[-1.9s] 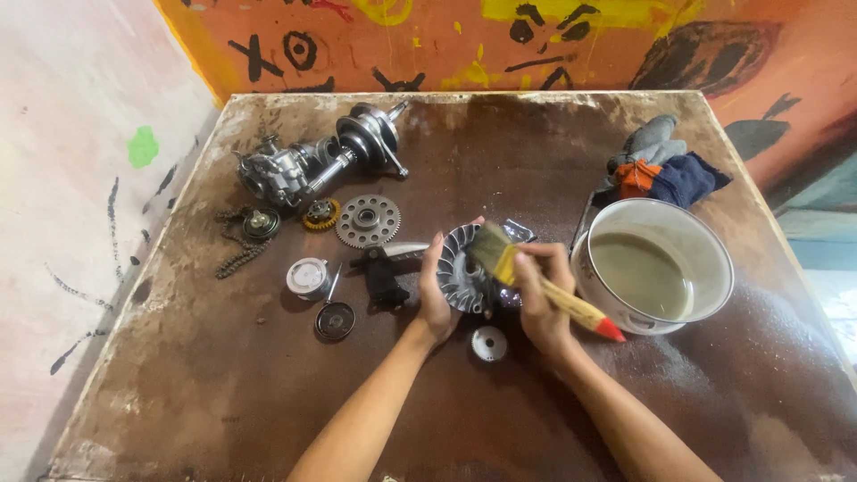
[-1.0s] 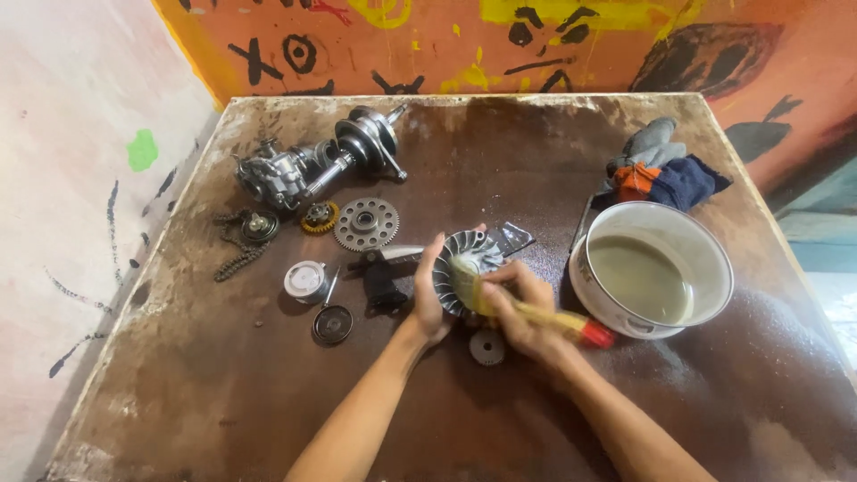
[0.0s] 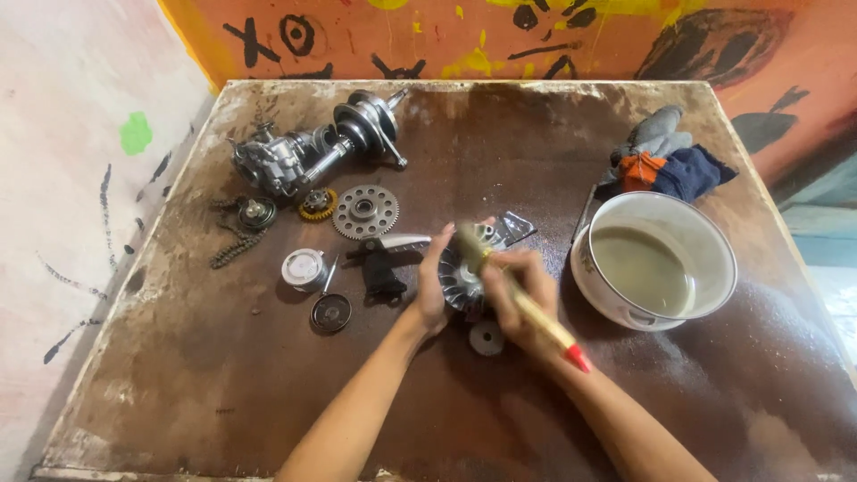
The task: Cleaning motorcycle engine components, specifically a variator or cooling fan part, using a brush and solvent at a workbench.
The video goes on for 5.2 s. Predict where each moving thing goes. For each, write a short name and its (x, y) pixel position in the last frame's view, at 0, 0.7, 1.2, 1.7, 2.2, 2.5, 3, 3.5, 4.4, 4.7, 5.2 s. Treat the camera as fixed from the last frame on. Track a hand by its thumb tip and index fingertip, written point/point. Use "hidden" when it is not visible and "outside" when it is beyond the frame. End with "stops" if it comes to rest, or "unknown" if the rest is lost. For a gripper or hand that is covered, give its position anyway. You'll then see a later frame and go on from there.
wooden paintbrush with red tip: (520, 297) (551, 284) (544, 287) (536, 278) (539, 277) (532, 283) (540, 282) (544, 282) (512, 305) (523, 304) (527, 294)
left hand: (440, 230)/(482, 219) (445, 227)/(485, 238) (441, 226)/(488, 213) (416, 224)/(474, 208) (434, 228)/(482, 212) (432, 230)/(479, 245) (434, 231)/(476, 206) (436, 240)/(479, 240) (431, 232)/(470, 224) (414, 226)/(471, 217) (406, 222)/(471, 216)
right hand: (508, 263)/(516, 253) (517, 260)/(514, 257) (504, 267)/(493, 264) (506, 255)/(500, 249) (525, 249)/(524, 240) (524, 247)/(525, 237) (521, 256)/(521, 247) (522, 257)/(520, 252) (492, 274)/(490, 263) (486, 278)/(486, 270) (482, 275)/(480, 267)

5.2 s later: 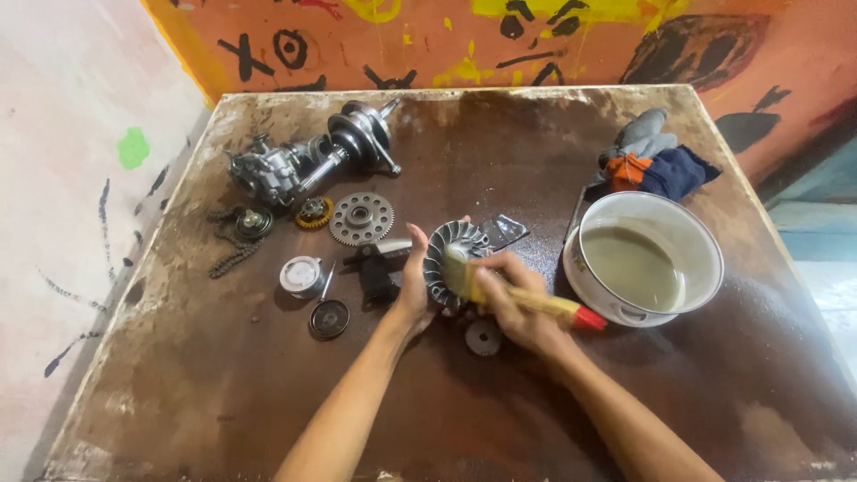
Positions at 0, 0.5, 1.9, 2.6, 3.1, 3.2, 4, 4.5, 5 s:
finned metal variator fan: (457, 266) (467, 276) (471, 251) (469, 253) (464, 260) (463, 262) (442, 248) (439, 248) (446, 254)
wooden paintbrush with red tip: (522, 297) (532, 299) (526, 285) (533, 300) (523, 311) (524, 311) (662, 244) (657, 234) (520, 262)
left hand: (404, 226)/(468, 220) (429, 239)/(478, 266) (414, 218)/(485, 242) (443, 226)/(476, 215) (415, 226)/(478, 223) (412, 228)/(476, 221) (413, 214)/(452, 204) (403, 215)/(446, 201) (407, 217)/(462, 227)
right hand: (478, 279)/(476, 270) (495, 275)/(500, 263) (500, 253)/(500, 241) (506, 270)/(505, 260) (494, 285)/(496, 269) (495, 283)/(497, 269) (622, 227)/(623, 221) (608, 202)/(599, 201) (499, 234)/(497, 229)

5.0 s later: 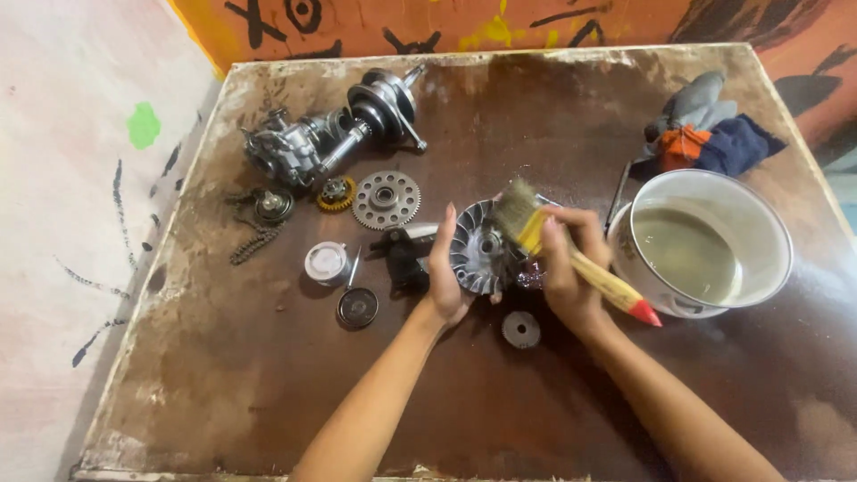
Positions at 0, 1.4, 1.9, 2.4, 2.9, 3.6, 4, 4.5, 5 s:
wooden paintbrush with red tip: (572, 257) (543, 298) (541, 305) (544, 295) (546, 291) (561, 275) (562, 276) (563, 283) (545, 284)
left hand: (444, 209)/(502, 217) (423, 209)/(500, 209) (426, 212)/(490, 203) (449, 222)/(490, 198) (451, 224)/(483, 190) (458, 237)/(494, 198) (462, 241)/(480, 192) (459, 225)/(483, 190) (453, 240)/(475, 197)
right hand: (548, 227)/(544, 221) (504, 276)/(500, 262) (501, 279)/(498, 268) (510, 262)/(509, 254) (521, 257)/(520, 250) (554, 237)/(554, 227) (522, 251)/(519, 243) (525, 255)/(522, 244) (505, 258)/(502, 245)

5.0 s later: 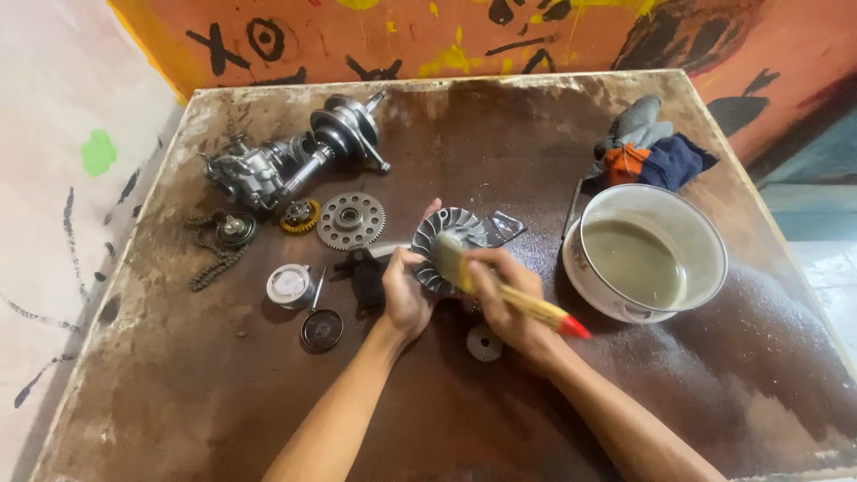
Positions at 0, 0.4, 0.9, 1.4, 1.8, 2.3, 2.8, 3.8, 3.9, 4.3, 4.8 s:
finned metal variator fan: (449, 252) (456, 252) (454, 251) (460, 252) (459, 252) (455, 259) (457, 254) (467, 263) (463, 274) (454, 255) (452, 255)
wooden paintbrush with red tip: (508, 293) (522, 277) (529, 273) (521, 281) (520, 283) (518, 280) (512, 285) (536, 248) (507, 278) (515, 281) (516, 283)
left hand: (418, 254)/(439, 213) (427, 259)/(466, 252) (417, 235)/(440, 204) (426, 247)/(468, 247) (424, 257)/(444, 208) (416, 242)/(439, 207) (417, 239)/(440, 211) (430, 238)/(469, 234) (430, 247)/(469, 255) (426, 234)/(445, 198) (419, 238)/(451, 214)
right hand: (469, 270)/(466, 258) (514, 244)/(513, 229) (511, 243)/(510, 229) (500, 256)/(500, 241) (504, 250)/(504, 236) (501, 253)/(501, 238) (495, 249)/(491, 237) (496, 227)/(495, 214) (487, 240)/(488, 225) (478, 258)/(479, 248) (481, 260)/(478, 245)

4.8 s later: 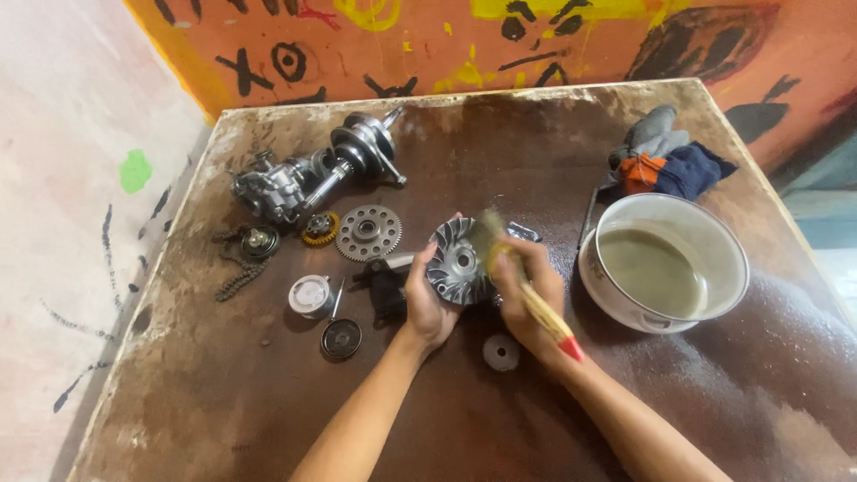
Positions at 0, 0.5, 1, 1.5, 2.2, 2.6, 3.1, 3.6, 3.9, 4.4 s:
left hand: (429, 245)/(461, 221) (424, 237)/(457, 215) (428, 240)/(464, 217) (429, 241)/(454, 210) (428, 250)/(451, 213) (434, 261)/(457, 220) (423, 234)/(453, 222) (430, 255)/(468, 250) (434, 253)/(462, 219) (432, 259)/(446, 217)
right hand: (490, 265)/(487, 251) (500, 260)/(496, 249) (505, 261)/(500, 252) (504, 260)/(498, 252) (497, 266)/(492, 255) (511, 255)/(503, 243) (502, 263)/(495, 252) (506, 261)/(503, 250) (512, 256)/(506, 248) (504, 255)/(508, 247)

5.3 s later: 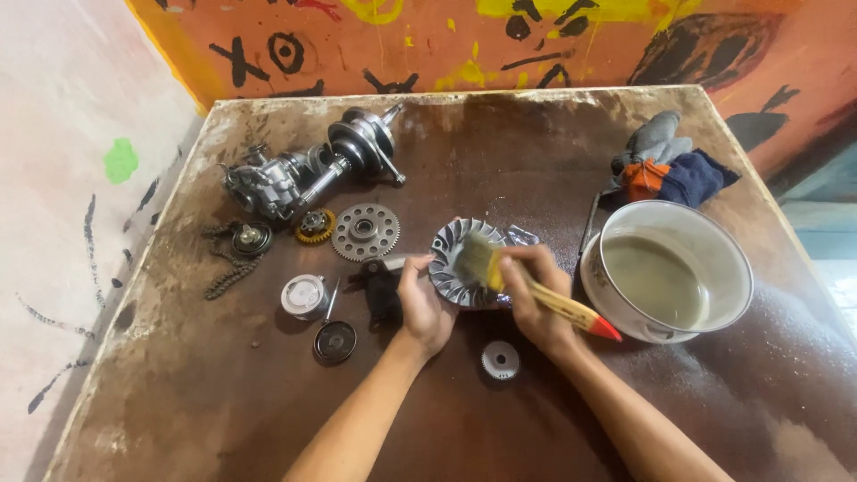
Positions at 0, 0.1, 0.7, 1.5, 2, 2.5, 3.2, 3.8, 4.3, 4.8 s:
finned metal variator fan: (467, 262) (466, 256) (471, 258) (468, 254) (467, 261) (468, 255) (459, 260) (462, 264) (453, 276) (456, 267)
wooden paintbrush with red tip: (537, 289) (541, 280) (526, 301) (531, 291) (521, 299) (525, 291) (525, 294) (545, 273) (518, 300) (515, 298)
left hand: (423, 256)/(462, 245) (426, 257)/(467, 254) (431, 259)/(450, 220) (437, 263)/(473, 258) (426, 243)/(448, 226) (437, 262)/(471, 257) (416, 240)/(453, 211) (419, 244)/(466, 229) (412, 255)/(452, 230) (416, 246)/(455, 224)
right hand: (508, 259)/(508, 254) (511, 257)/(511, 252) (502, 266)/(505, 259) (505, 262)/(504, 254) (500, 268)/(499, 263) (505, 264)/(504, 259) (499, 265)/(494, 258) (497, 252)/(492, 244) (484, 275)/(482, 266) (489, 264)/(489, 255)

